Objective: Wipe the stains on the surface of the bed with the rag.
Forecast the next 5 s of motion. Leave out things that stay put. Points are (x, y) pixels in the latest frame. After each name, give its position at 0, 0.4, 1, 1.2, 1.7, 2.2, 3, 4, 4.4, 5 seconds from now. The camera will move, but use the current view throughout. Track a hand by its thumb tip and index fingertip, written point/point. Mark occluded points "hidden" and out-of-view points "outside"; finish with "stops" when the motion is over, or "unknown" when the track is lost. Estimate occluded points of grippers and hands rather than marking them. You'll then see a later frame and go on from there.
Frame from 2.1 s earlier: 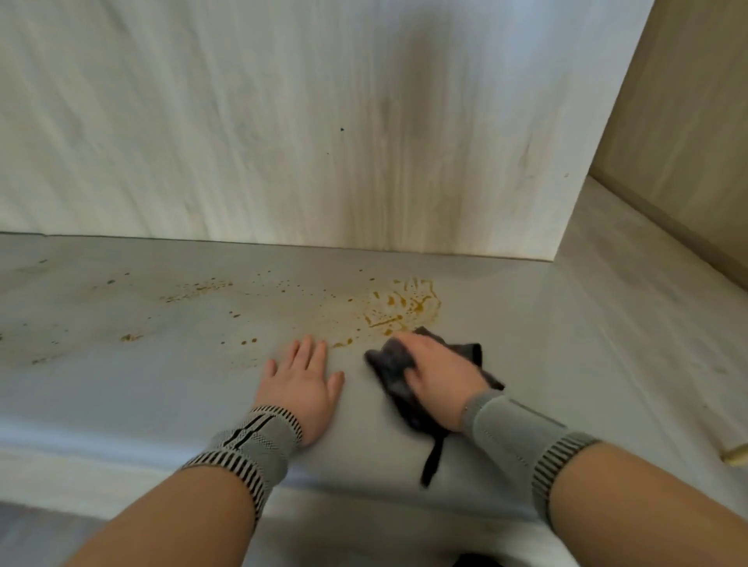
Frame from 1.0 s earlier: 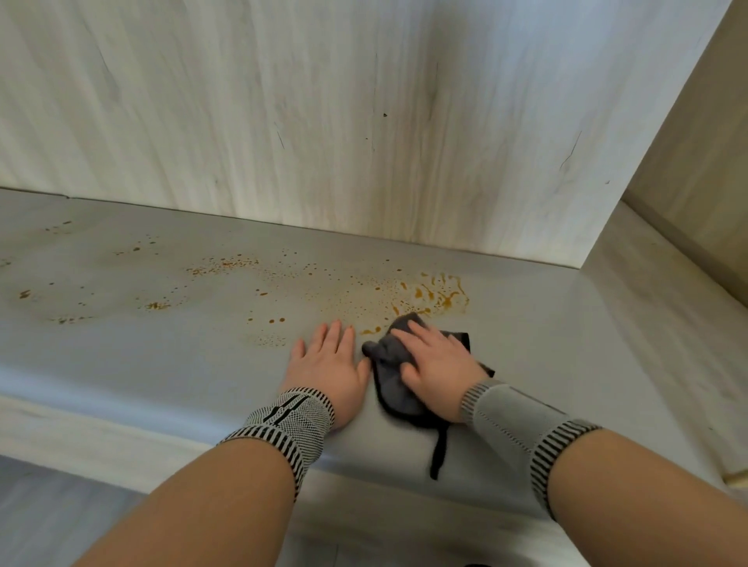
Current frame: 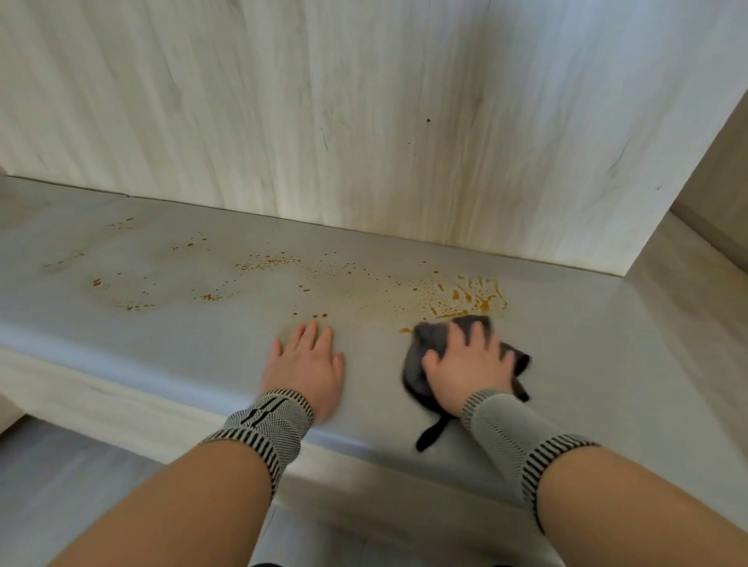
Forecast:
dark gray rag: (459, 364) (443, 362) (475, 360) (442, 359) (391, 371) (357, 368) (333, 369) (343, 341) (316, 335) (286, 351)
left hand: (339, 347)/(327, 320) (339, 345)/(328, 317) (339, 346)/(328, 317) (339, 345)/(328, 316) (337, 347)/(330, 318) (288, 345)/(281, 315) (283, 345)/(283, 317) (229, 348)/(213, 322) (212, 347)/(220, 322) (210, 350)/(217, 323)
right hand: (430, 349)/(450, 319) (419, 352)/(426, 318) (459, 349)/(455, 319) (418, 351)/(421, 320) (369, 366)/(356, 329) (334, 367)/(334, 325) (302, 370)/(301, 328) (317, 337)/(327, 303) (288, 329)/(301, 299) (265, 350)/(262, 316)

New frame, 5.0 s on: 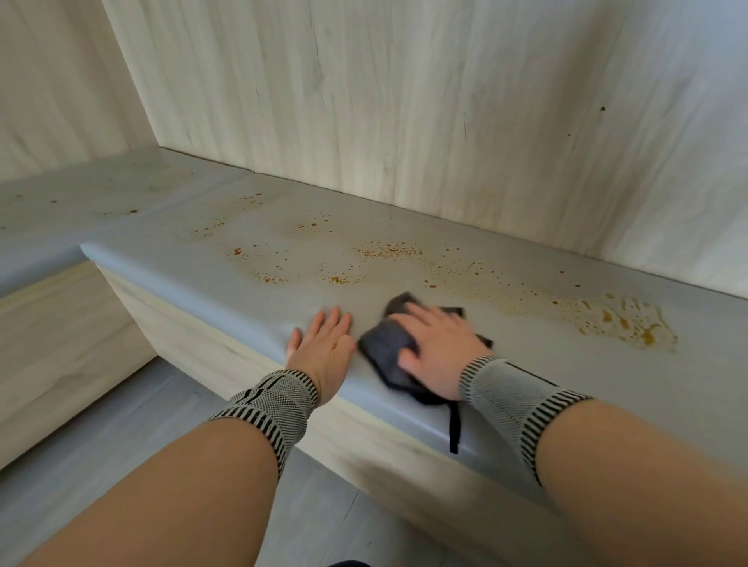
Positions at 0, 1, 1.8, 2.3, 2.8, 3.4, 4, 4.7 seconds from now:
dark gray rag: (417, 348) (583, 417) (639, 374) (676, 367) (638, 360) (632, 353) (578, 337) (629, 323)
left hand: (342, 334)/(346, 307) (485, 351)/(458, 309) (560, 352)/(529, 311) (561, 353)/(531, 311) (563, 355)/(536, 313) (531, 326)/(516, 291) (529, 323)/(510, 294) (518, 347)/(494, 317)
right hand: (398, 345)/(393, 308) (557, 409)/(547, 360) (617, 363)/(612, 324) (651, 356)/(649, 324) (609, 344)/(618, 317) (613, 344)/(610, 311) (548, 329)/(549, 307) (598, 318)/(609, 297)

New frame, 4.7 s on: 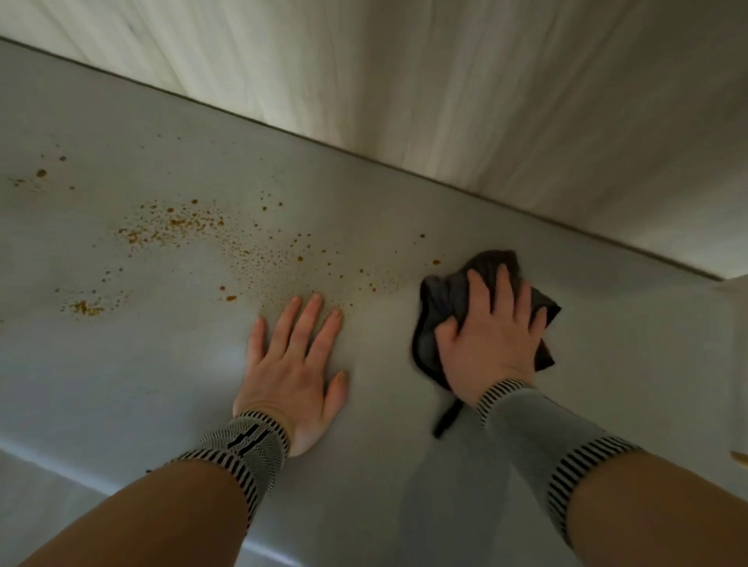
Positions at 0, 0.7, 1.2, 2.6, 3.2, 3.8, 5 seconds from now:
dark gray rag: (483, 319) (483, 302) (485, 246) (462, 241) (453, 260) (348, 323) (373, 297)
left hand: (344, 368)/(329, 313) (372, 284)/(350, 232) (371, 292)/(348, 242) (371, 296)/(347, 248) (371, 285)/(348, 232) (360, 296)/(356, 260) (407, 313)/(400, 275)
right hand: (447, 317)/(474, 271) (461, 305)/(466, 248) (459, 242)/(467, 198) (427, 237)/(443, 190) (424, 260)/(438, 206) (431, 298)/(456, 264) (431, 309)/(458, 270)

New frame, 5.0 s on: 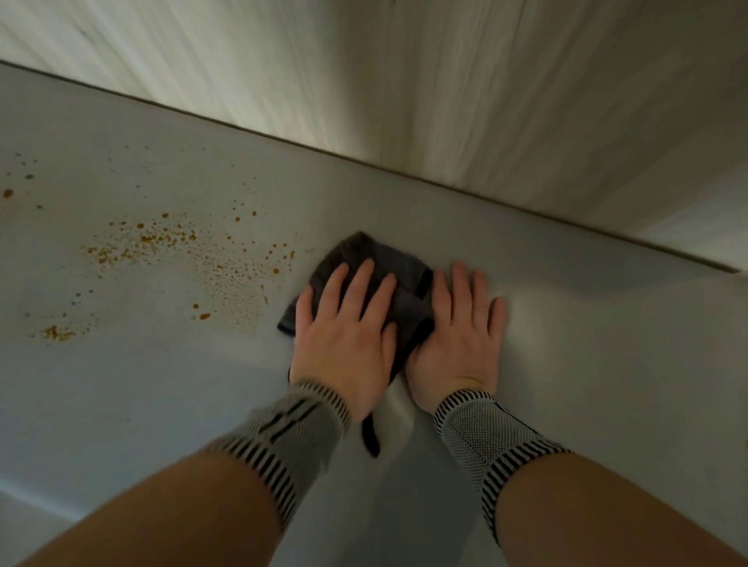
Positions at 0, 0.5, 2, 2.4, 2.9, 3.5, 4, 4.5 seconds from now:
dark gray rag: (360, 304) (302, 339) (356, 211) (333, 276) (338, 349) (372, 328) (354, 374) (359, 354)
left hand: (390, 323)/(384, 282) (322, 369)/(319, 314) (388, 220)/(382, 174) (367, 273)/(344, 221) (183, 431)/(111, 365) (201, 506)/(114, 401) (201, 508)/(119, 400) (202, 504)/(121, 399)
right hand: (418, 316)/(446, 272) (417, 313)/(444, 273) (417, 315)/(444, 272) (416, 316)/(443, 274) (421, 301)/(443, 268) (308, 372)/(329, 305) (292, 431)/(289, 365) (294, 407)/(309, 344)

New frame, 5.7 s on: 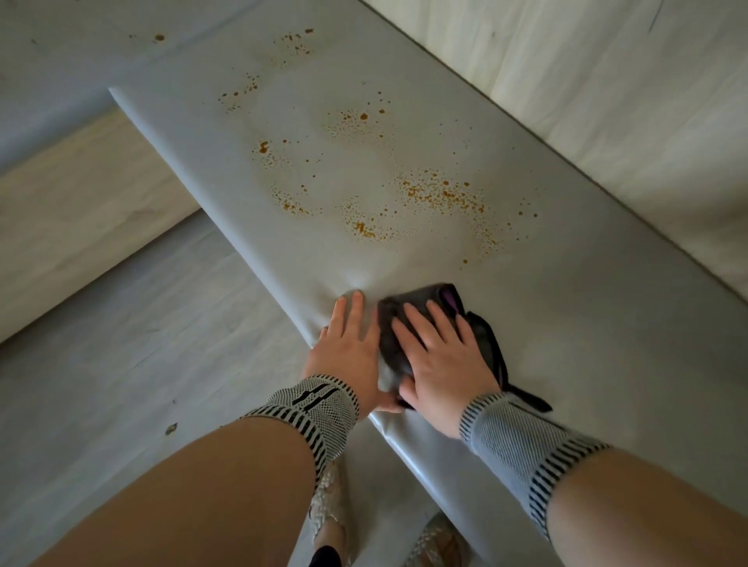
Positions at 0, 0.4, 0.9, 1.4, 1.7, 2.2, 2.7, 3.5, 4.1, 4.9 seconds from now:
dark gray rag: (438, 345) (440, 358) (417, 358) (397, 368) (386, 355) (348, 323) (349, 326) (366, 307) (424, 323) (416, 311)
left hand: (408, 401)/(375, 296) (332, 336)/(308, 267) (333, 338)/(311, 269) (330, 337)/(312, 269) (257, 286)/(263, 231) (255, 298)/(263, 232) (248, 302)/(266, 232) (278, 288)/(267, 236) (371, 332)/(347, 242) (365, 347)/(343, 246)
right hand: (399, 379)/(398, 315) (403, 397)/(400, 347) (376, 401)/(372, 346) (356, 430)/(349, 355) (348, 422)/(333, 344) (319, 381)/(293, 316) (318, 376)/(295, 316) (305, 319)/(319, 273) (391, 354)/(383, 294) (381, 306)/(370, 264)

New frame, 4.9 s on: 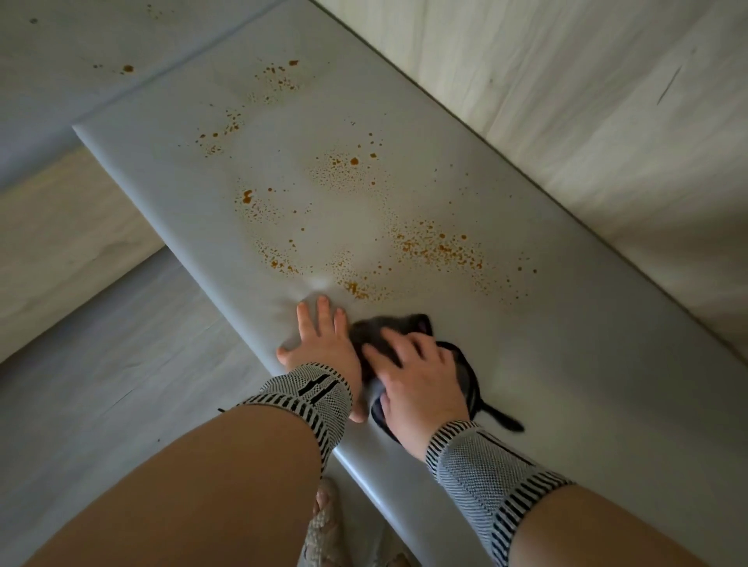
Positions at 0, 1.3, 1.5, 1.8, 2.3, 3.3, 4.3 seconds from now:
dark gray rag: (414, 372) (408, 337) (422, 320) (443, 307) (451, 322) (514, 348) (530, 304)
left hand: (361, 415)/(335, 303) (361, 417)/(336, 305) (362, 415)/(336, 305) (362, 416)/(337, 306) (365, 414)/(337, 306) (408, 341)/(382, 241) (400, 349)/(389, 247)
right hand: (378, 377)/(365, 329) (371, 352)/(358, 299) (385, 319)/(392, 268) (412, 301)/(414, 257) (417, 325)/(417, 276) (484, 344)/(488, 295) (506, 291)/(533, 255)

